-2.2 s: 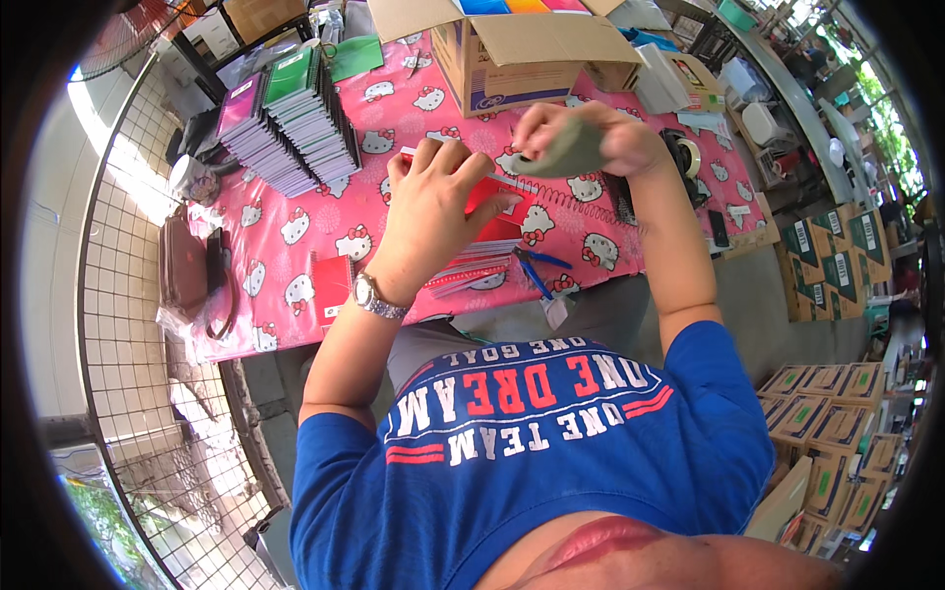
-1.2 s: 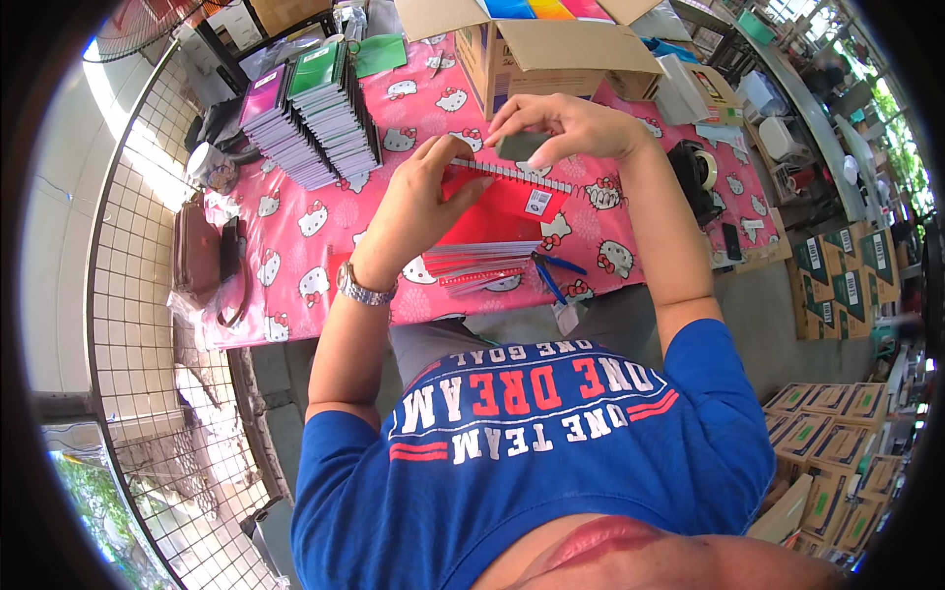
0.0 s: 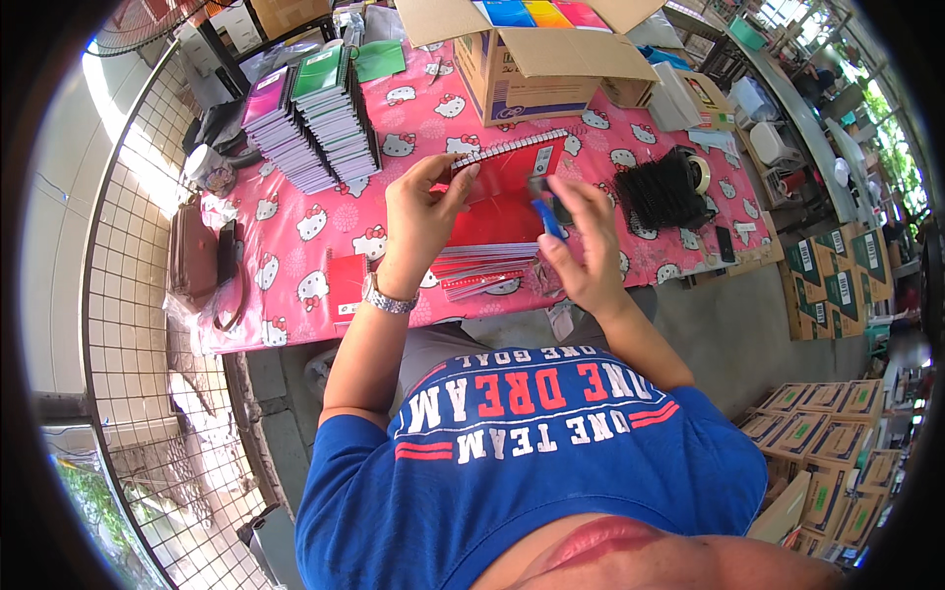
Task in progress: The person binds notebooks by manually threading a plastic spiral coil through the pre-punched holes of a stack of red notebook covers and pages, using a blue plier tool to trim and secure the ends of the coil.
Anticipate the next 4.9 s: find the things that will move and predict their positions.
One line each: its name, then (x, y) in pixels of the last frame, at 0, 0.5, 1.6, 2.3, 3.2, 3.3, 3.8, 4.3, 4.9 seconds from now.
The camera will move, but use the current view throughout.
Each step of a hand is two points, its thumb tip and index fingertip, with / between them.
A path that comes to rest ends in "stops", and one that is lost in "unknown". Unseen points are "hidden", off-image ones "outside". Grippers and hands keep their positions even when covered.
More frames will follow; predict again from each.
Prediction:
green rubber pad: (546, 181) (563, 215) stops
blue-handled pliers: (546, 214) (499, 213) (548, 273) stops
stack of unbound red notebooks: (490, 230) (490, 230) (490, 230) (475, 214) (464, 201) (445, 185) (472, 219) (509, 244) (509, 244)
red notebook: (502, 171) (462, 140) (367, 292) stops
black spiral coil: (509, 147) (467, 120) (334, 285) stops
black spiral coil: hidden hidden (630, 188) (539, 211) (532, 216) (536, 214) (560, 203) (581, 183) (580, 197)
left hand: (472, 171)/(465, 156) (416, 178)/(411, 160) (356, 232)/(348, 219) (488, 187)/(486, 192) (470, 168)/(469, 152) (444, 150)/(446, 141) (453, 225)/(384, 194) (496, 243)/(504, 218) (516, 196)/(510, 186)
right hand: (548, 230)/(563, 180) (529, 225)/(510, 186) (633, 192)/(636, 180) (524, 247)/(529, 188) (513, 257)/(535, 165) (512, 253)/(542, 163) (522, 199)/(523, 172) (569, 177)/(552, 157) (570, 201)/(544, 173)

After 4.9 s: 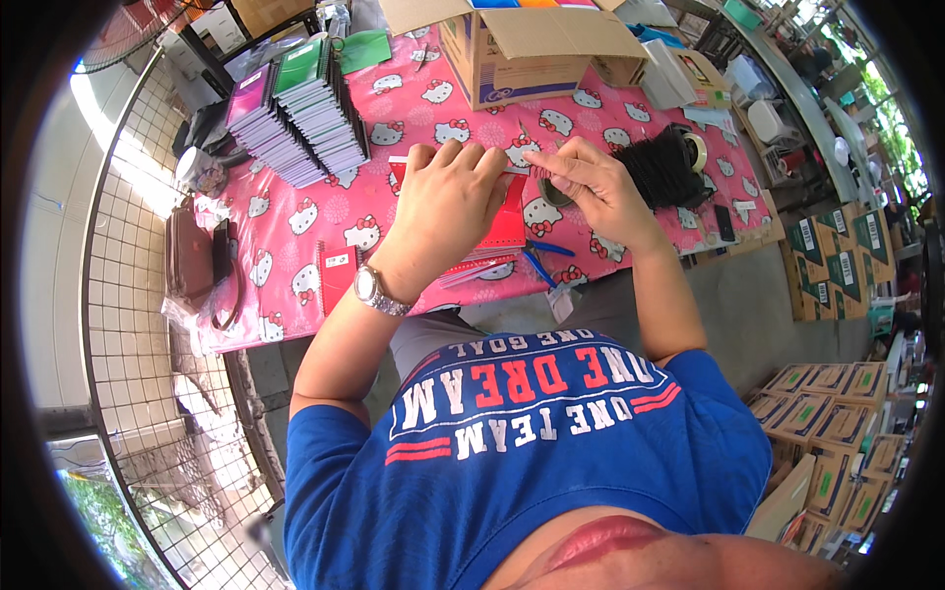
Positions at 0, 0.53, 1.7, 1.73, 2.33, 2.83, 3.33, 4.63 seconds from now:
green rubber pad: (555, 192) (555, 192) (555, 192) (555, 185) (576, 161) (488, 165) (483, 136) hidden
blue-handled pliers: (540, 257) (540, 257) (540, 257) (540, 257) (540, 257) (540, 257) (540, 257) (524, 205)
black spiral coil: (569, 177) (569, 176) (575, 196) (572, 200) (584, 211) (537, 175) (513, 172) (479, 141)
left hand: (501, 179)/(495, 168) (506, 177)/(496, 170) (515, 188)/(520, 175) (512, 188)/(517, 176) (512, 197)/(488, 172) (470, 183)/(456, 160) (467, 181)/(454, 157) (441, 172)/(435, 156)
right hand: (559, 182)/(530, 154) (560, 173)/(535, 158) (545, 171)/(564, 156) (540, 185)/(561, 168) (596, 168)/(534, 161) (560, 160)/(514, 142) (551, 145)/(501, 140) (526, 224)/(528, 170)

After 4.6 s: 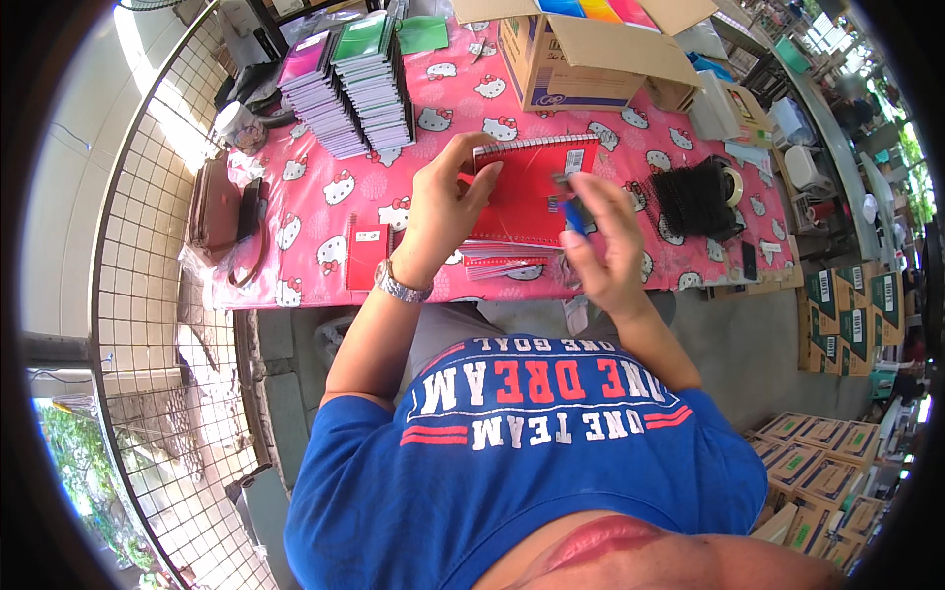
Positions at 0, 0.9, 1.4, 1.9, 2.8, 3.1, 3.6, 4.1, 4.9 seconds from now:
blue-handled pliers: (573, 211) (573, 248) (568, 268) stops
red notebook: (527, 177) (366, 259) (370, 257) (369, 258) (370, 257) (368, 257) (370, 244) stops
black spiral coil: (534, 142) (389, 258) (350, 253) (350, 253) (349, 254) (348, 253) hidden hidden (349, 252)
black spiral coil: hidden hidden hidden (664, 180) (647, 188) (650, 193) (653, 190) (606, 195) (611, 198)
left hand: (493, 165)/(489, 149) (354, 190)/(355, 194) (370, 259)/(358, 232) (369, 228)/(360, 208) (367, 300)/(374, 272) (364, 297)/(366, 272) (399, 242)/(379, 238) (510, 201)/(526, 188) (549, 185)/(549, 167)
right hand: (569, 230)/(580, 178) (570, 256)/(573, 226) (623, 208)/(629, 201) (666, 173)/(666, 165) (644, 182)/(647, 167) (649, 187)/(651, 173) (649, 188)/(650, 172) (602, 194)/(591, 171) (592, 198)/(582, 165)

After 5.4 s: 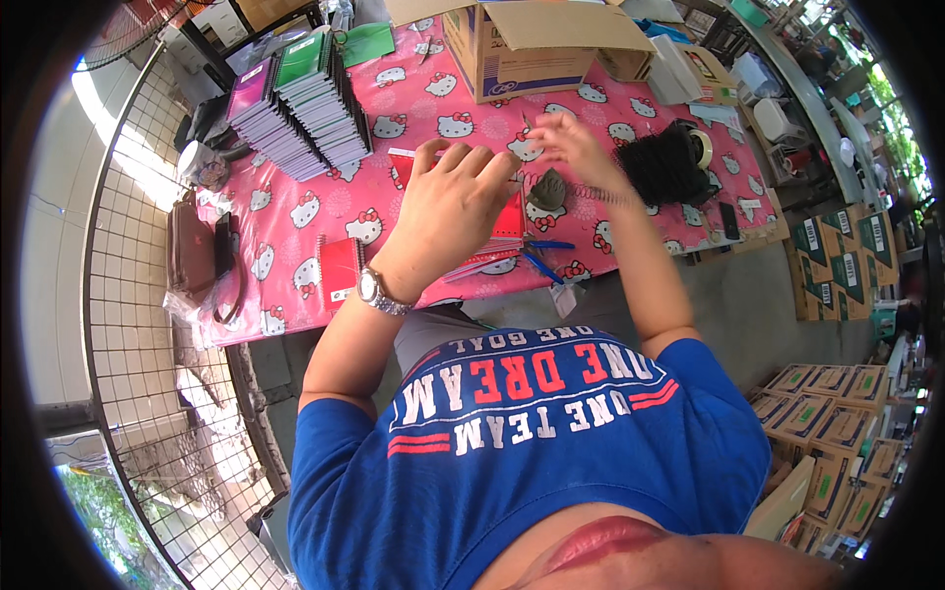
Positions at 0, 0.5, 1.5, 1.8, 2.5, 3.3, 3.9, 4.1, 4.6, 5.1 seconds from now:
green rubber pad: (548, 190) (537, 153) (522, 135) (491, 146) (544, 183) hidden hidden (546, 180) stops
blue-handled pliers: (542, 255) (542, 255) (542, 255) (542, 255) (542, 255) (481, 197) (484, 193) (559, 194) (545, 250) (545, 250)
red notebook: (475, 184) (474, 189) (475, 198) (474, 199) (474, 168) (466, 142) (417, 144) (319, 237) (341, 277) (336, 274)
black spiral coil: (580, 189) (570, 192) (532, 186) (512, 181) (476, 141) (473, 131) (423, 128) (297, 235) (321, 278) (317, 274)
left hand: (508, 187)/(509, 166) (490, 191)/(473, 164) (466, 184)/(451, 156) (467, 188)/(455, 158) (449, 158)/(438, 149) (439, 170)/(436, 148) (387, 181)/(378, 168) (302, 256)/(296, 256) (328, 300)/(316, 303) (472, 241)/(478, 217)
right hand: (538, 160)/(534, 142) (560, 147)/(514, 136) (540, 154)/(489, 131) (507, 158)/(475, 141) (531, 192)/(542, 173) (484, 223)/(479, 172) (492, 202)/(482, 174) (551, 201)/(552, 180) (604, 185)/(614, 182) (600, 140)/(597, 127)

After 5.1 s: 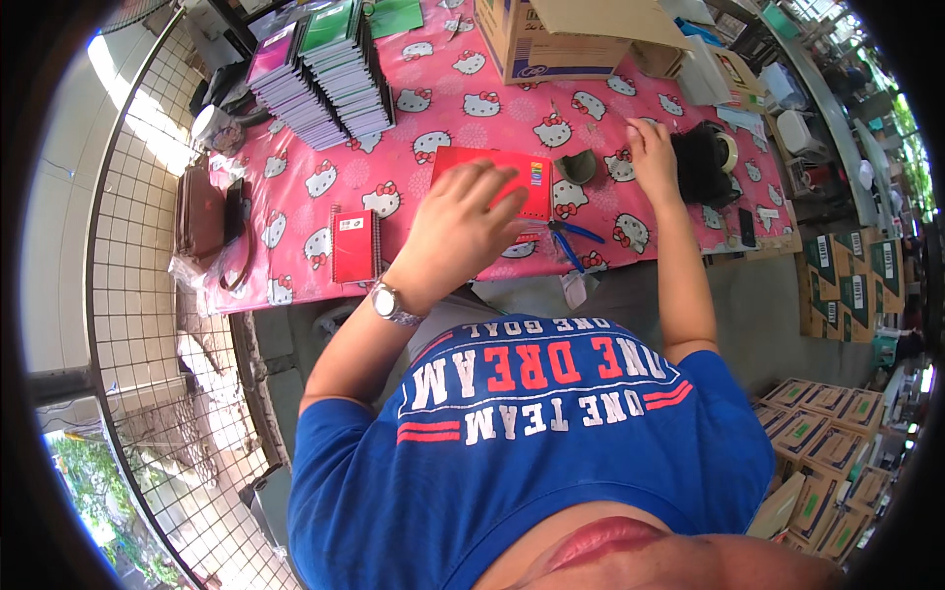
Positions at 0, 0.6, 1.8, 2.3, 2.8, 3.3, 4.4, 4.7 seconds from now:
green rubber pad: (576, 167) (576, 167) (556, 131) (580, 140) (582, 141) (544, 123) hidden hidden
blue-handled pliers: (569, 239) (569, 239) (569, 239) (569, 239) (569, 239) (569, 239) (539, 187) (496, 184)
red notebook: hidden (518, 156) (519, 163) (524, 172) (523, 171) (525, 168) (496, 156) (508, 140)
black spiral coil: (638, 147) (600, 156) (610, 183) (604, 182) (588, 173) (536, 144) (507, 118) (508, 118)
left hand: (496, 222)/(505, 198) (527, 153)/(529, 140) (526, 167)/(509, 140) (536, 177)/(519, 144) (534, 174)/(518, 136) (510, 154)/(495, 125) (471, 142)/(467, 135) (463, 155)/(467, 148)
right hand: (631, 133)/(629, 120) (590, 154)/(576, 132) (570, 135)/(560, 121) (618, 162)/(573, 144) (595, 157)/(551, 136) (581, 142)/(526, 123) (544, 193)/(553, 144) (507, 197)/(500, 147)

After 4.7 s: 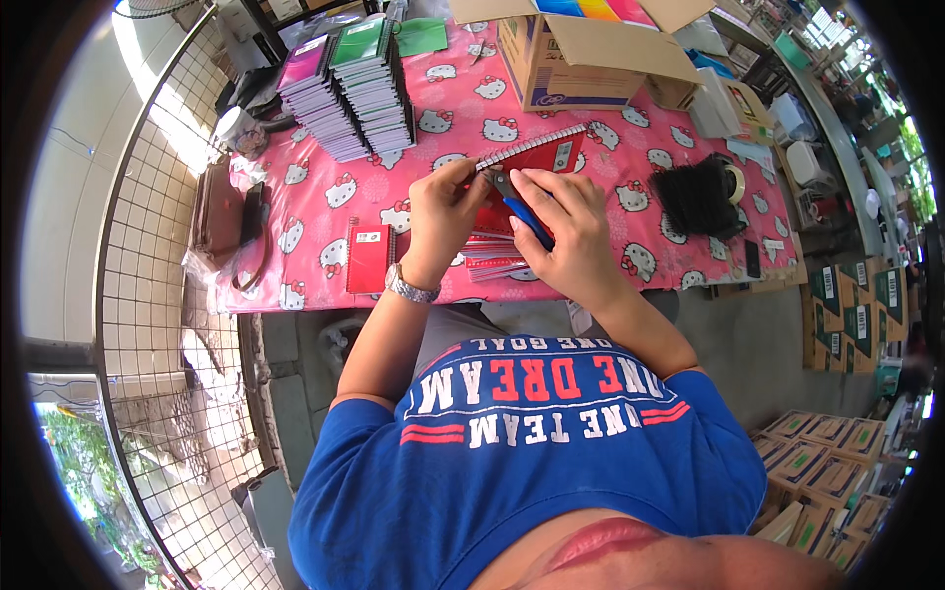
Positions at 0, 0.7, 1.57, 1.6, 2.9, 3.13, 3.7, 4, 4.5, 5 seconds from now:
green rubber pad: hidden hidden hidden hidden hidden hidden (618, 154) (586, 175) (594, 146) (565, 152)
blue-handled pliers: (518, 205) (577, 267) (586, 261) stops
red notebook: (532, 165) (373, 262) (377, 250) stops
red notebook: hidden hidden hidden hidden (522, 189) (518, 190) (528, 194) (540, 197) stops
black spiral coil: (532, 145) (393, 259) (396, 251) (396, 251) (396, 251) (396, 251) (396, 251) (396, 251) hidden hidden
black spiral coil: hidden hidden (648, 174) (649, 176) (603, 193) (596, 200) (632, 210) (618, 211) (597, 194) (579, 187)
left hand: (485, 177)/(489, 171) (376, 225)/(372, 224) (370, 245)/(355, 217) (380, 228)/(367, 200) (560, 189)/(568, 166) (557, 194)/(561, 173) (541, 193)/(528, 168) (547, 199)/(537, 170) (522, 183)/(511, 158) (526, 183)/(515, 157)
right hand: (525, 219)/(522, 171) (572, 256)/(581, 231) (638, 174)/(641, 155) (639, 172)/(641, 154) (593, 197)/(589, 161) (580, 197)/(569, 162) (612, 164)/(575, 138) (615, 184)/(574, 159) (622, 164)/(569, 141) (595, 167)/(542, 146)

